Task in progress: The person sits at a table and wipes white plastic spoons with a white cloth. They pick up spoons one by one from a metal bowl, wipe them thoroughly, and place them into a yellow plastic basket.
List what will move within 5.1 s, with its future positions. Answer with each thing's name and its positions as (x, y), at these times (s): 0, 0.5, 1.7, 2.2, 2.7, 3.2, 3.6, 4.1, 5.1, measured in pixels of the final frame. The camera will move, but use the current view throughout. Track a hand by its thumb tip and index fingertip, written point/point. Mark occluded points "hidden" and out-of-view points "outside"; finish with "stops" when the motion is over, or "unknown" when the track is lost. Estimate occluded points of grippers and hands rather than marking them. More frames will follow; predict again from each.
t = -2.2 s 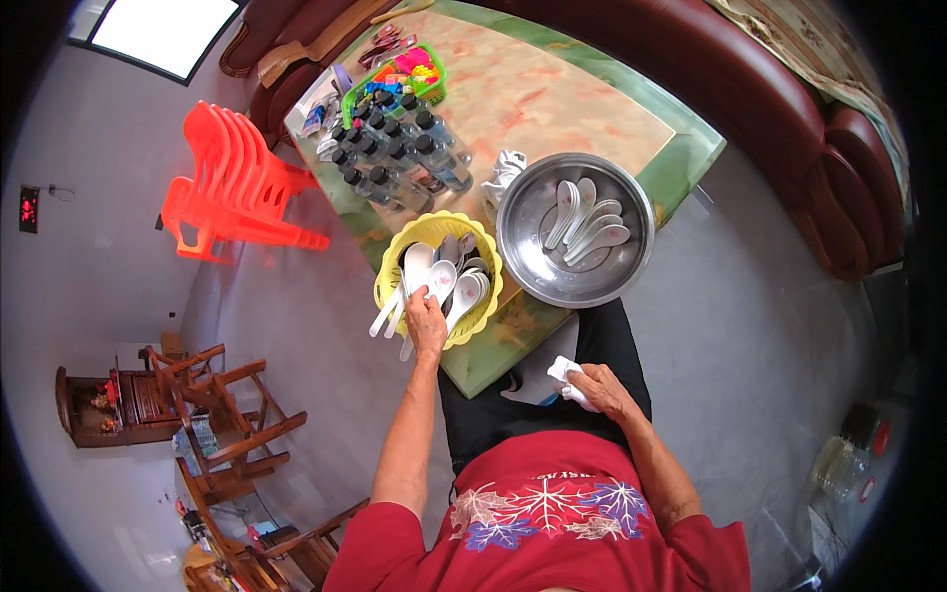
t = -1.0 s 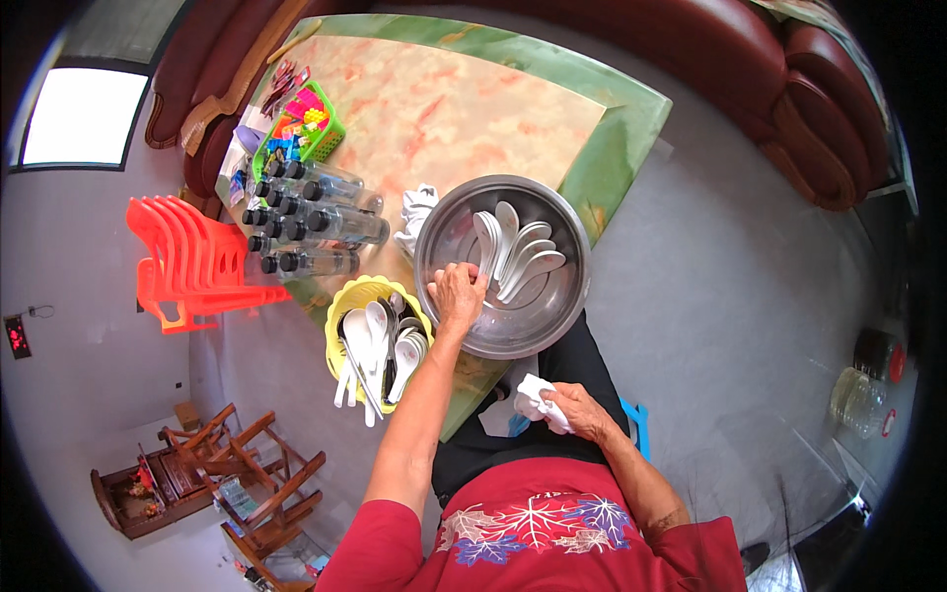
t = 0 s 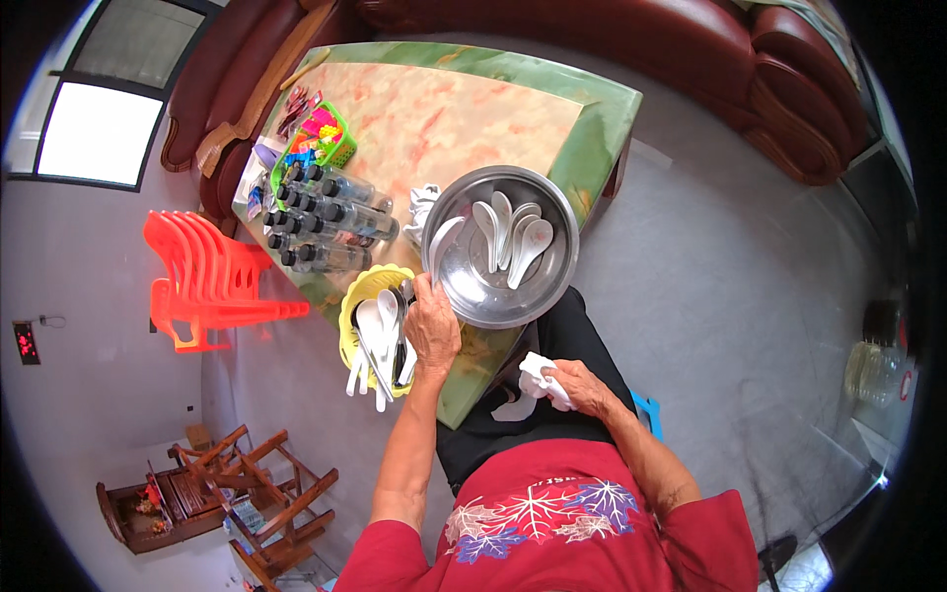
white wiping cloth: (542, 380) (543, 380) (491, 312) (593, 274) (575, 262) (590, 336) (590, 361) (592, 321) (598, 319)
round metal bowl: (500, 247) (500, 247) (500, 247) (509, 243) (506, 240) (513, 306) (510, 341) (504, 335) (497, 331)
white plastic spoon: (442, 241) (447, 242) (483, 292) (594, 254) (553, 251) (565, 329) (565, 358) (568, 316) (542, 316)
left hand: (440, 285)/(432, 280) (443, 287)/(435, 286) (496, 339)/(496, 338) (433, 358)/(457, 361) (433, 359)/(437, 350) (412, 365)/(419, 359) (423, 378)/(406, 382) (470, 369)/(439, 356) (495, 331)/(482, 327)
right hand: (545, 371)/(537, 383) (546, 371)/(539, 382) (486, 311)/(476, 315) (588, 263)/(587, 263) (564, 262)/(571, 252) (580, 338)/(578, 322) (581, 366)/(583, 352) (580, 326)/(582, 316) (585, 316)/(587, 313)

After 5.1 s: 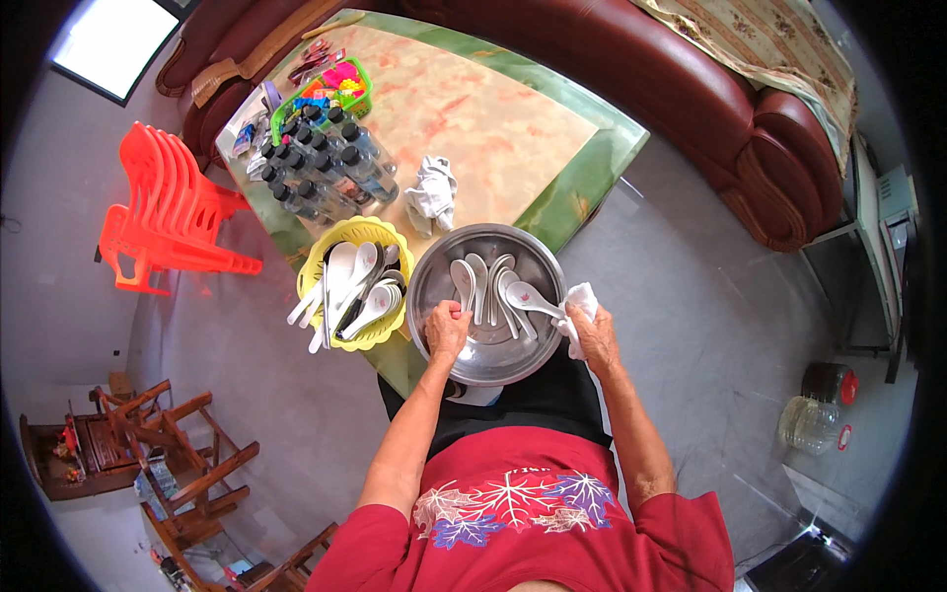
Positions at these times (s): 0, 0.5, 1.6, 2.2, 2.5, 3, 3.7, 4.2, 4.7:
white wiping cloth: (579, 312) (558, 314) (473, 291) (469, 309) (484, 283) (488, 303) (454, 343) (444, 349) (436, 301)
white plastic spoon: (530, 299) (529, 300) (482, 286) (494, 288) (476, 318) (478, 329) (439, 306) (446, 310) (435, 282)
left hand: (470, 313)/(456, 307) (503, 322)/(504, 326) (470, 330)/(478, 333) (482, 335)/(452, 299) (487, 338)/(442, 298) (490, 348)/(467, 306) (435, 335)/(441, 309) (415, 329)/(446, 321) (451, 330)/(465, 329)
right hand: (569, 306)/(567, 307) (560, 316)/(568, 315) (477, 316)/(475, 305) (485, 333)/(474, 317) (497, 281)/(496, 266) (494, 285)/(490, 288) (466, 346)/(465, 331) (455, 353)/(453, 346) (444, 290)/(440, 296)

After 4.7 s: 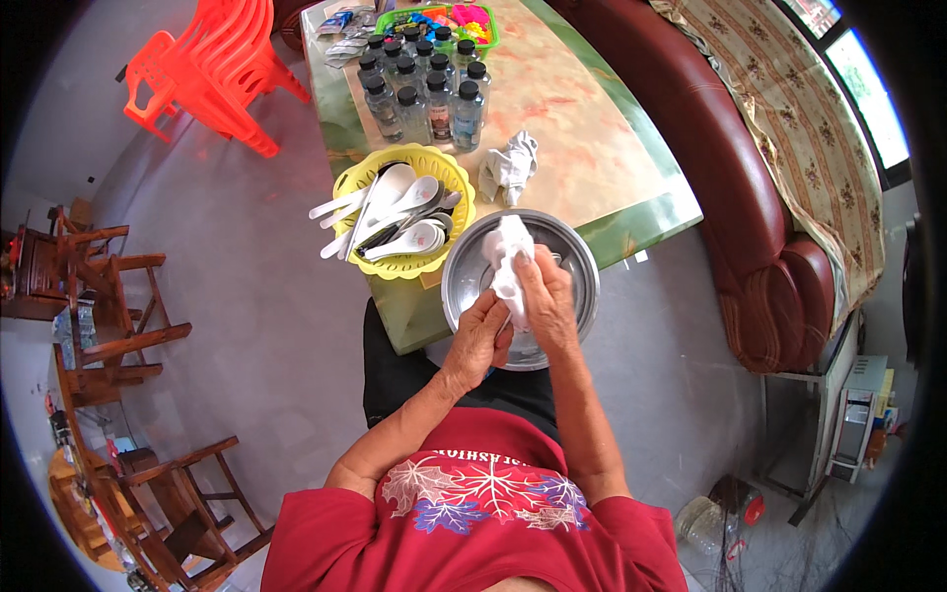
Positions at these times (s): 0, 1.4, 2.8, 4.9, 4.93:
white wiping cloth: (507, 263) (492, 345) (521, 321) (577, 346) (575, 347)
white plastic spoon: (511, 246) (459, 286) (463, 274) hidden hidden
left hand: (502, 297)/(510, 302) (468, 281)/(482, 269) (473, 291)/(455, 261) (489, 280)/(475, 274) (486, 279)/(475, 276)
right hand: (523, 257)/(511, 261) (499, 344)/(498, 334) (538, 309)/(523, 315) (593, 340)/(577, 340) (592, 340)/(576, 341)

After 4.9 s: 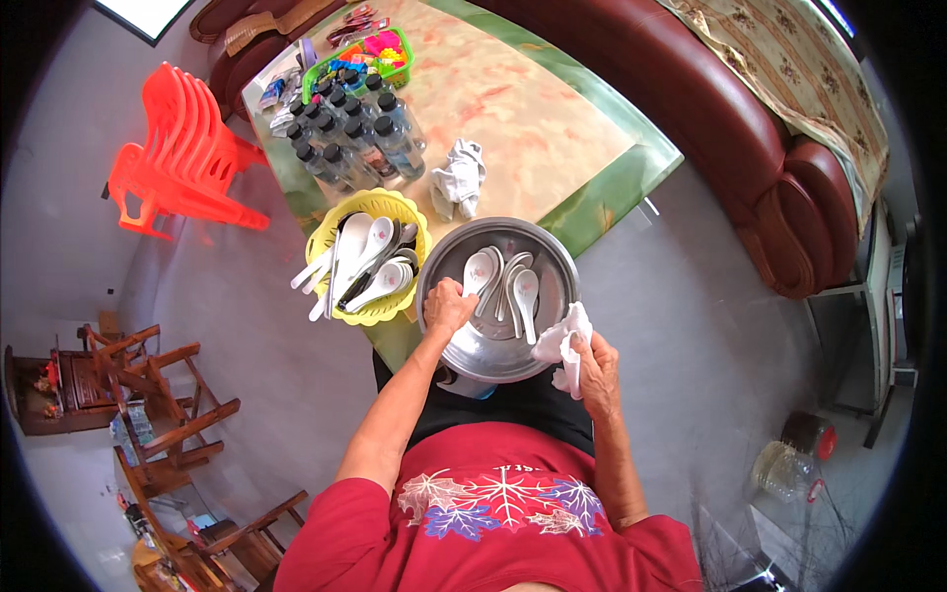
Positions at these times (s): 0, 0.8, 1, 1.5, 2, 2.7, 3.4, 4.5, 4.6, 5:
white wiping cloth: (564, 345) (566, 353) (567, 352) (567, 311) (481, 292) (504, 247) (495, 280) (496, 278) (501, 284) (489, 295)
white plastic spoon: (478, 275) (477, 262) (475, 258) (472, 272) (491, 271) (493, 294) (495, 296) (486, 286) (490, 289) (484, 283)
left hand: (473, 296)/(462, 295) (455, 286)/(451, 272) (458, 284)/(459, 273) (467, 303)/(473, 292) (466, 311)/(485, 311) (470, 301)/(495, 321) (492, 317)/(509, 332) (477, 317)/(498, 330) (477, 317)/(497, 329) (459, 294)/(459, 276)
right hand: (578, 334)/(565, 338) (578, 346)/(564, 348) (579, 345)/(566, 346) (568, 312)/(578, 286) (488, 313)/(482, 299) (509, 266)/(513, 251) (497, 297)/(502, 272) (502, 271)/(502, 266) (522, 254)/(507, 257) (489, 296)/(484, 279)

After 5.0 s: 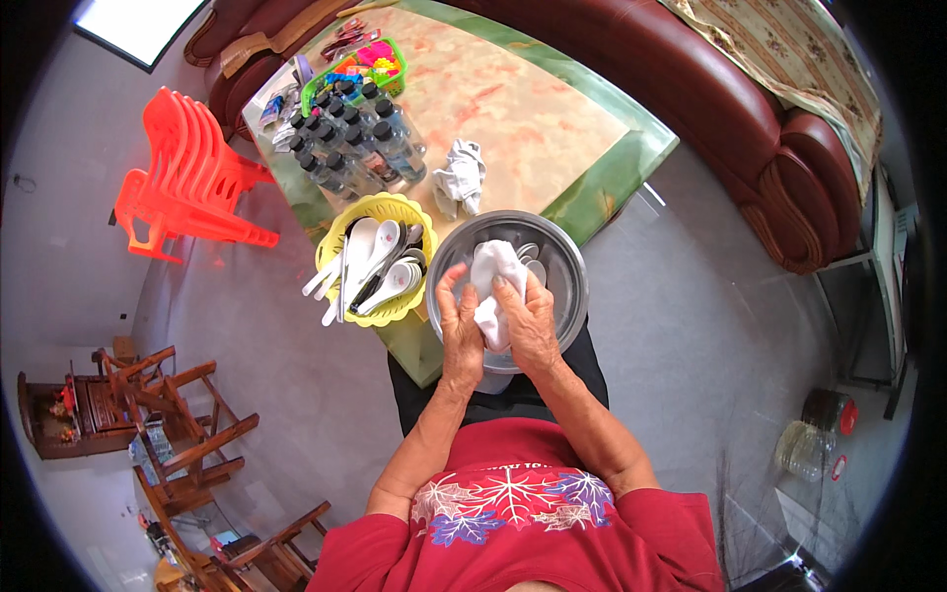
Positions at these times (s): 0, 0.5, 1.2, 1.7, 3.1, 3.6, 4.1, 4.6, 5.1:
white wiping cloth: (496, 286) (484, 301) (474, 317) (482, 307) (491, 324) (491, 310) (486, 324) (526, 281) (499, 308)
white plastic spoon: (490, 274) (457, 283) (469, 280) (480, 285) (478, 292) (496, 316) (493, 329) (499, 277) (482, 268)
left hand: (466, 286)/(465, 270) (435, 288)/(470, 278) (449, 287)/(478, 281) (460, 298)/(494, 286) (473, 310)/(501, 306) (505, 318)/(523, 336) (503, 342)/(521, 358) (511, 320)/(516, 317) (462, 296)/(475, 290)
right hand: (496, 286)/(490, 270) (488, 303)/(487, 270) (485, 348)/(472, 320) (492, 319)/(484, 299) (492, 323)/(495, 297) (500, 309)/(478, 289) (495, 328)/(477, 300) (521, 235)/(512, 243) (491, 298)/(491, 279)

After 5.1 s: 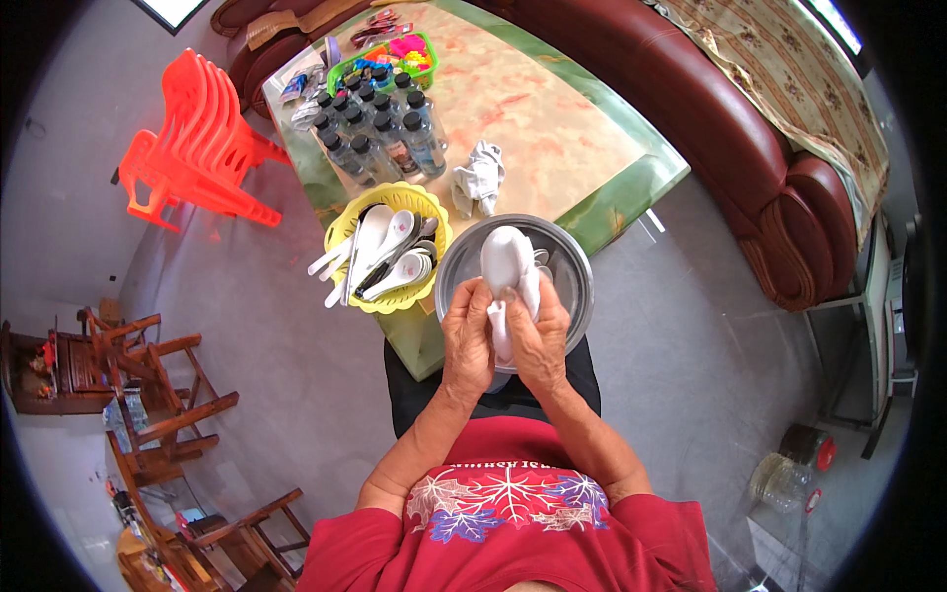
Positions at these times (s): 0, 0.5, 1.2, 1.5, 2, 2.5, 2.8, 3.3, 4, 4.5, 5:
white wiping cloth: (513, 303) (501, 296) (476, 328) (505, 306) (467, 331) (477, 282) (466, 341) (475, 384) (501, 358) (502, 355) (512, 355)
white plastic spoon: (502, 263) (483, 257) (471, 291) (457, 300) (463, 298) (478, 307) (458, 305) (390, 268) (393, 234) stops
left hand: (480, 288)/(491, 284) (470, 285)/(482, 275) (453, 286)/(469, 269) (429, 284)/(469, 272) (436, 287)/(475, 273) (453, 294)/(493, 281) (437, 291)/(465, 284) (397, 271)/(393, 264) (396, 238)/(383, 229) (497, 287)/(484, 287) (493, 293)/(481, 289)
right hand: (507, 293)/(509, 275) (506, 290)/(514, 264) (486, 351)/(490, 332) (513, 304)/(513, 280) (468, 352)/(461, 317) (482, 311)/(480, 279) (466, 366)/(468, 352) (481, 397)/(470, 379) (505, 372)/(501, 356) (507, 369)/(503, 353) (517, 370)/(515, 354)

